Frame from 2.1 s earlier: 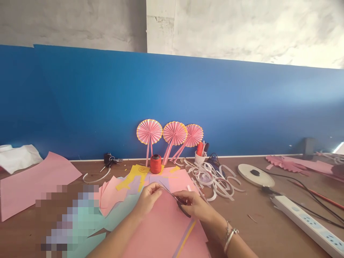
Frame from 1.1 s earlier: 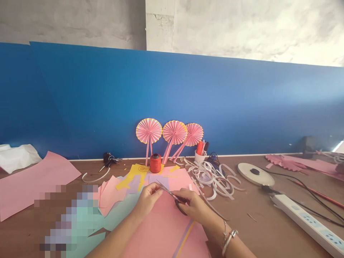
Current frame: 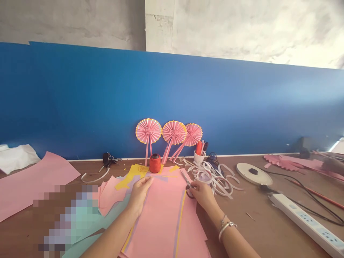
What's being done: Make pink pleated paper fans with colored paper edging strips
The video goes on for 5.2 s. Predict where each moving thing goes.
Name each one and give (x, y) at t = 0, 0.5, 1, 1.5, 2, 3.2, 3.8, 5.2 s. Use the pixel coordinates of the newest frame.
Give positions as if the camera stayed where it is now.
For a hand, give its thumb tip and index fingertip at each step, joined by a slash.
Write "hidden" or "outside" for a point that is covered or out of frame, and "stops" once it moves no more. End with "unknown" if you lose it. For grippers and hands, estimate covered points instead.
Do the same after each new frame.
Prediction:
pink paper sheet with yellow and purple edging: (159, 217) (162, 213) (169, 188) (168, 176) (159, 195) (156, 197) stops
left hand: (155, 178)/(156, 180) (151, 175)/(152, 174) (154, 175)/(158, 181) (156, 178)/(158, 182) (143, 229)/(152, 219) (138, 219)/(136, 227) (137, 220)/(137, 227) (121, 215)/(129, 223)
right hand: (191, 190)/(189, 188) (181, 189)/(186, 193) (192, 178)/(195, 184) (180, 188)/(179, 186) (174, 197)/(170, 195) (179, 214)/(180, 215) (179, 216)/(180, 217) (177, 219)/(174, 223)

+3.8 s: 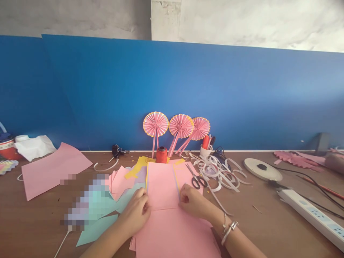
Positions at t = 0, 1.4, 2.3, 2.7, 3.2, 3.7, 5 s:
pink paper sheet with yellow and purple edging: (163, 187) (161, 186) (148, 180) (165, 179) (163, 184) stops
left hand: (146, 206)/(146, 212) (132, 201)/(139, 208) (150, 194)/(153, 192) (158, 200)/(160, 206) (149, 202)/(151, 209) (149, 199)/(149, 206) (152, 206)/(160, 208)
right hand: (185, 205)/(187, 206) (184, 207)/(180, 211) (178, 204)/(170, 197) (180, 195)/(178, 201) (186, 204)/(179, 208) (187, 201)/(180, 203) (185, 198)/(179, 199)

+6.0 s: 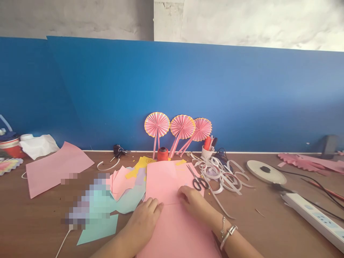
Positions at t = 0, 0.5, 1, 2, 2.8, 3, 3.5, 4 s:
pink paper sheet with yellow and purple edging: (163, 183) (162, 184) (162, 184) (154, 170) (163, 187) stops
left hand: (150, 217)/(163, 208) (149, 215)/(160, 211) (141, 204)/(143, 213) (140, 195)/(147, 189) (151, 205)/(157, 210) (149, 203)/(153, 209) stops
right hand: (186, 199)/(179, 200) (179, 213)/(172, 213) (184, 207)/(180, 211) (178, 207)/(167, 202) (187, 206)/(179, 211) (187, 203)/(180, 207) stops

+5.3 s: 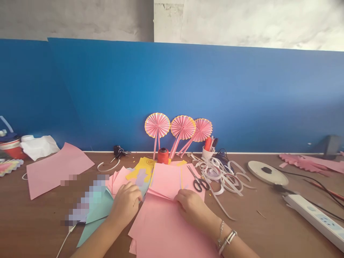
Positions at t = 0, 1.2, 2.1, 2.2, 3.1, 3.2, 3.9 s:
pink paper sheet with yellow and purple edging: (166, 182) (162, 190) stops
left hand: (133, 198)/(141, 205) (152, 208)/(154, 214) (146, 205)/(148, 211) (146, 204)/(148, 210) (145, 205)/(147, 211) (145, 204)/(149, 210) (148, 211)/(167, 209)
right hand: (183, 203)/(178, 207) (185, 210)/(179, 212) (186, 203)/(179, 204) stops

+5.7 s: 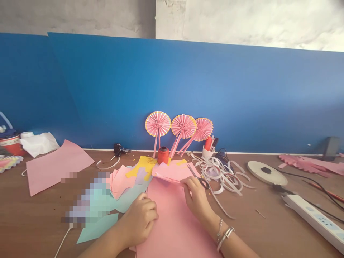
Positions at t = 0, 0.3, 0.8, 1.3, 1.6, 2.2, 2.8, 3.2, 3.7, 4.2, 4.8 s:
pink paper sheet with yellow and purple edging: (172, 173) (163, 181) (160, 171) (163, 185) stops
left hand: (151, 218)/(159, 225) (161, 190)/(165, 196) (153, 186)/(163, 179) (158, 201)/(160, 207) (155, 200)/(159, 205) (155, 197)/(158, 202) (154, 198)/(156, 201) (154, 198)/(156, 203) (156, 197)/(163, 198) (164, 203)/(167, 205) (137, 189)/(141, 197)
right hand: (186, 185)/(180, 186) (177, 199)/(167, 197) (183, 194)/(178, 195) (182, 200)/(178, 205) (187, 201)/(179, 202) (184, 197)/(181, 198) (185, 199)/(181, 200) (185, 199)/(180, 200) (186, 199)/(180, 201) (180, 205)/(176, 211) (180, 202)/(176, 206)

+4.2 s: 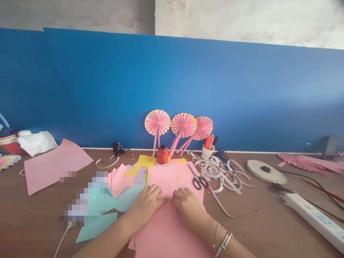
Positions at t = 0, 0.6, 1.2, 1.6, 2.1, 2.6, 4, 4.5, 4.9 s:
pink paper sheet with yellow and purple edging: (163, 184) (162, 183) (150, 170) (163, 192) (165, 189) (162, 189) stops
left hand: (164, 202)/(166, 204) (136, 188)/(140, 196) (151, 189)/(153, 194) (152, 197)/(159, 191) (154, 194)/(164, 192) (157, 204)/(156, 212) (153, 201)/(159, 208) (152, 217)/(161, 214) (151, 216)/(158, 218)
right hand: (179, 204)/(176, 210) (180, 201)/(175, 205) (174, 205)/(165, 201) (177, 209)/(163, 198) (180, 200)/(173, 199) (186, 203)/(181, 206) (184, 203)/(179, 208) (181, 205)/(182, 211) (175, 208)/(177, 214)

